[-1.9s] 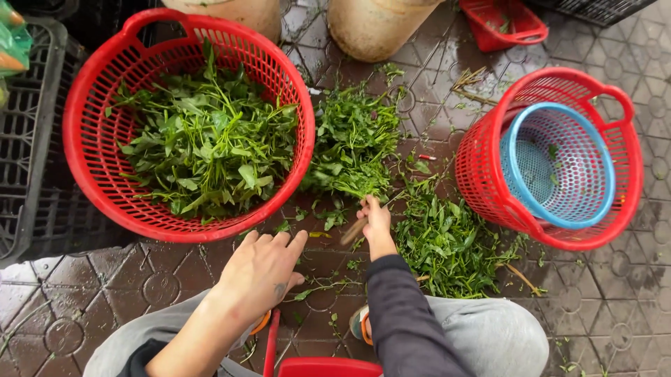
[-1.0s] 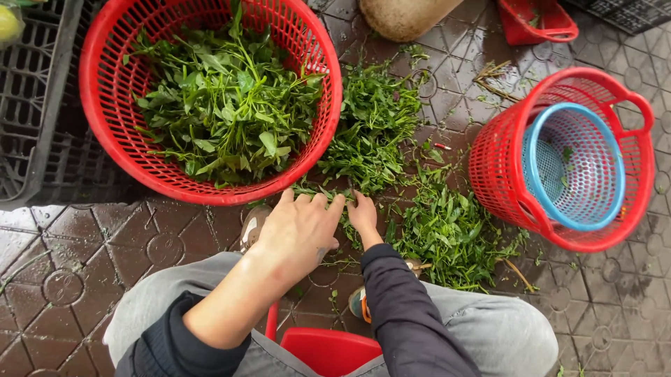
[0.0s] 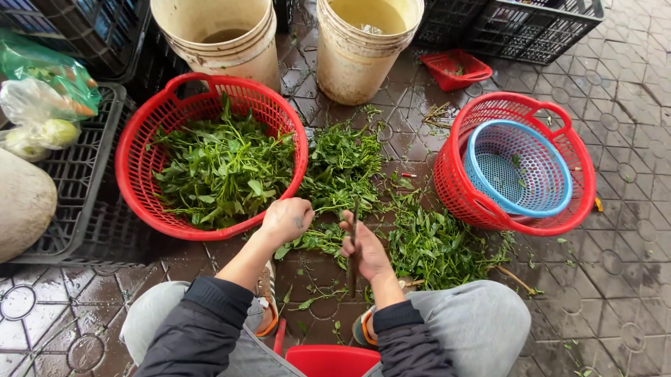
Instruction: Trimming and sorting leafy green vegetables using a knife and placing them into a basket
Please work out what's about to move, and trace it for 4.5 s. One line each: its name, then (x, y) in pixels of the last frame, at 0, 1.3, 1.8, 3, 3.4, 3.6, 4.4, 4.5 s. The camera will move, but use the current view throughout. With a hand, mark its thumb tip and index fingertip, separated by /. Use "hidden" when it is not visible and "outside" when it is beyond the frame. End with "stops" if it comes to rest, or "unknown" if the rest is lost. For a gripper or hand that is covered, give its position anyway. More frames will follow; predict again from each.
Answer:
knife with a long brown handle: (352, 251) (359, 237) (356, 252) (341, 240) (365, 246) (367, 234) (371, 281) (359, 268)
left hand: (313, 214)/(308, 219) (312, 210)/(317, 205) (318, 214)/(314, 214) (280, 203)/(278, 178) (330, 226)/(339, 213) (331, 228)/(334, 222) (253, 170)/(238, 148) (267, 181)/(256, 157)
right hand: (358, 221)/(346, 213) (344, 242)/(347, 237) (365, 217)/(343, 218) (336, 245)/(341, 239) (343, 239)/(348, 230) (347, 231)/(350, 224) (368, 262)/(377, 258) (354, 254)/(357, 250)

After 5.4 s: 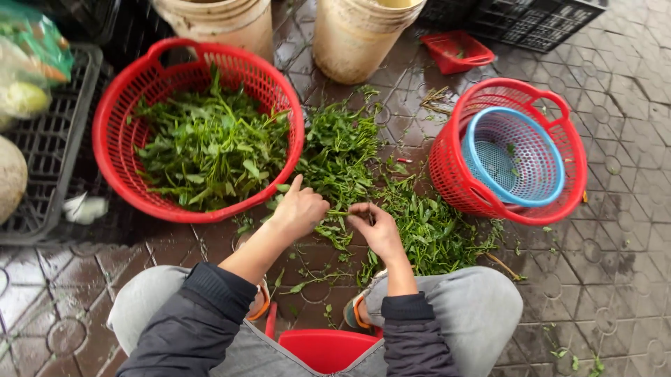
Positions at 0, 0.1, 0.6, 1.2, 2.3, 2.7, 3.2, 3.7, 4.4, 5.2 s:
knife with a long brown handle: (371, 220) (382, 214) (339, 251) (335, 228) (355, 249) (341, 249) (352, 229) (339, 231) (357, 233) (356, 241)
leafy green sprig: hidden hidden hidden (308, 224) (322, 201) (332, 211) (329, 207) hidden hidden hidden
left hand: (321, 215)/(319, 209) (316, 210)/(312, 207) (321, 218)/(319, 215) (285, 178)/(272, 147) (312, 199)/(307, 197) (330, 211)/(329, 209) (331, 209)/(338, 207) (218, 150)/(201, 107) (292, 213)/(290, 180) (313, 224)/(319, 202)
right hand: (346, 216)/(351, 207) (379, 203)/(359, 207) (357, 203)/(351, 204) (332, 231)/(332, 225) (369, 208)/(347, 206) (377, 202)/(365, 205) (344, 204)/(341, 200) (332, 228)/(336, 226) (350, 238)/(355, 232) (339, 228)/(338, 225)

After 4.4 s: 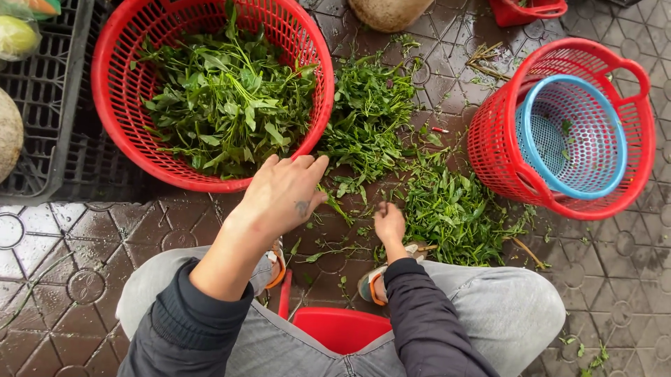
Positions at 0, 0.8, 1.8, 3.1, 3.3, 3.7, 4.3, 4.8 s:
knife with a long brown handle: (383, 209) (386, 225) (372, 242) (381, 243) (378, 237) (379, 240) (363, 220) (367, 244)
long-stemmed leafy sprig: (335, 205) (335, 205) (335, 205) (365, 189) (374, 197) (292, 121) hidden hidden
left hand: (325, 197)/(324, 158) (342, 205)/(351, 181) (297, 134)/(271, 73) (347, 187)/(341, 188) (355, 203)/(351, 201) (291, 133)/(272, 97) (325, 180)/(322, 155) (355, 185)/(353, 189)
right hand: (375, 214)/(380, 207) (369, 208)/(368, 205) (376, 203)/(374, 204) (394, 196)/(379, 189) (397, 190)/(387, 191) (403, 199)/(401, 202) (361, 182)/(361, 177) (381, 199)/(367, 182)

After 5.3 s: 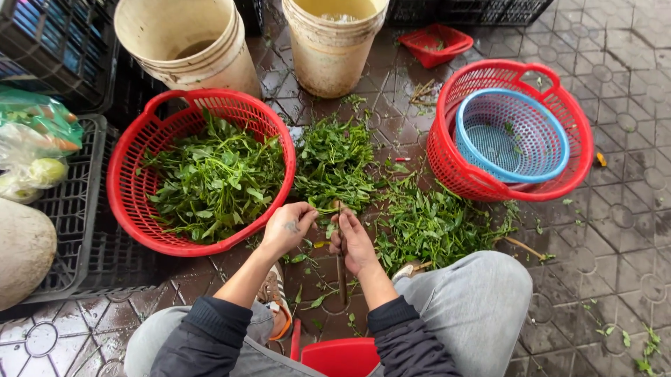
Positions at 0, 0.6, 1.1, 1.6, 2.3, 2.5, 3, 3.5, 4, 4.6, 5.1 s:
knife with a long brown handle: (342, 257) (363, 263) (340, 250) (372, 239) (347, 261) (365, 249) (356, 252) (356, 244) (372, 238) (347, 259) (354, 257)
leafy green sprig: (326, 215) (251, 180) hidden hidden hidden hidden hidden hidden hidden hidden hidden
long-stemmed leafy sprig: hidden hidden (336, 208) (322, 203) (328, 220) (316, 213) hidden hidden hidden hidden hidden
left hand: (317, 214)/(320, 218) (241, 188)/(226, 193) (261, 222)/(256, 193) (291, 210)/(291, 197) (311, 219)/(309, 222) (290, 210)/(292, 215) (267, 225)/(261, 192) (277, 233)/(273, 200) (319, 230)/(328, 205) (320, 225)/(311, 228) (327, 231)/(326, 235)
right hand: (341, 214)/(338, 208) (390, 230)/(384, 234) (347, 220)/(351, 221) (368, 202)/(367, 209) (346, 213)/(339, 213) (399, 212)/(387, 221) (362, 217)/(363, 214) (357, 215)/(361, 215) (354, 217)/(357, 212) (339, 216)/(335, 209) (346, 215)/(345, 214)

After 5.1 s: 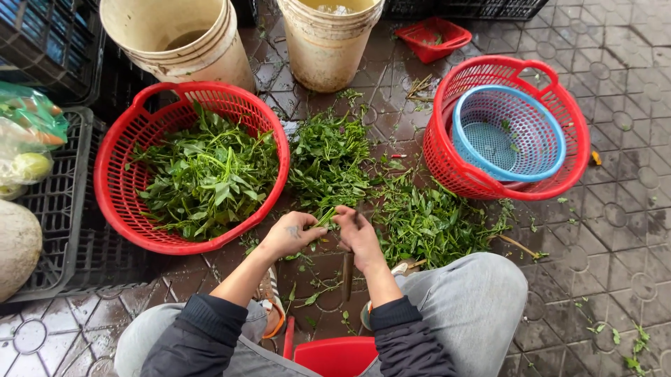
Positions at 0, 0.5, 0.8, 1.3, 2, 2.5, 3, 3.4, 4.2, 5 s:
knife with a long brown handle: (349, 257) (363, 262) (350, 255) (357, 232) (358, 244) (337, 263) (351, 262) (353, 243) (338, 256) (358, 203)
leafy green sprig: (326, 219) (223, 181) hidden hidden hidden hidden hidden hidden hidden hidden
leafy green sprig: hidden hidden hidden (330, 202) (326, 220) (326, 217) (217, 182) hidden hidden hidden
left hand: (322, 230)/(321, 234) (240, 187)/(209, 159) (258, 222)/(247, 187) (271, 235)/(265, 197) (312, 228)/(306, 224) (310, 231)/(309, 234) (229, 197)/(203, 180) (265, 214)/(256, 192) (306, 222)/(300, 232) (263, 242)/(250, 202)
right hand: (341, 214)/(340, 212) (364, 228)/(372, 221) (358, 220)/(358, 217) (347, 200)/(347, 199) (342, 217)/(342, 212) (352, 204)/(345, 209) (353, 225)/(358, 224) (345, 210)/(346, 209) (341, 210)/(335, 205) (354, 200)/(351, 197)

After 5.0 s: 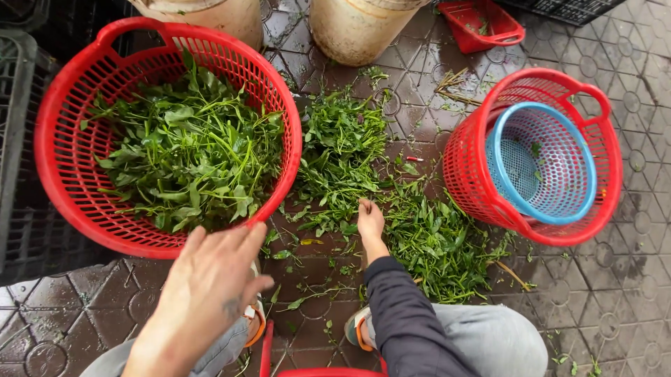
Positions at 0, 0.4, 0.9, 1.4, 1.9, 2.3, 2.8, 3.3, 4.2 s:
knife with a long brown handle: (366, 209) (358, 200) (384, 253) (352, 302) (353, 280) (344, 263) (365, 275) (373, 309) (350, 277)
leafy green sprig: hidden (339, 201) (344, 244) (340, 245) (223, 206) hidden hidden hidden hidden
leafy green sprig: hidden hidden hidden hidden hidden (328, 218) (327, 238) (339, 250) hidden
left hand: (272, 280)/(260, 226) (285, 282)/(280, 229) (324, 242)/(318, 235) (326, 249)/(317, 248) (232, 216)/(195, 179) (265, 258)/(256, 215) (303, 249)/(306, 230) (322, 244)/(315, 244) (231, 232)/(192, 179)
right hand: (363, 206)/(359, 201) (354, 202)/(360, 196) (363, 255)/(362, 246) (360, 252)/(353, 244) (372, 237)/(370, 239) (343, 217)/(347, 218) (356, 237)/(355, 240) (394, 261)/(360, 244) (364, 236)/(367, 229)

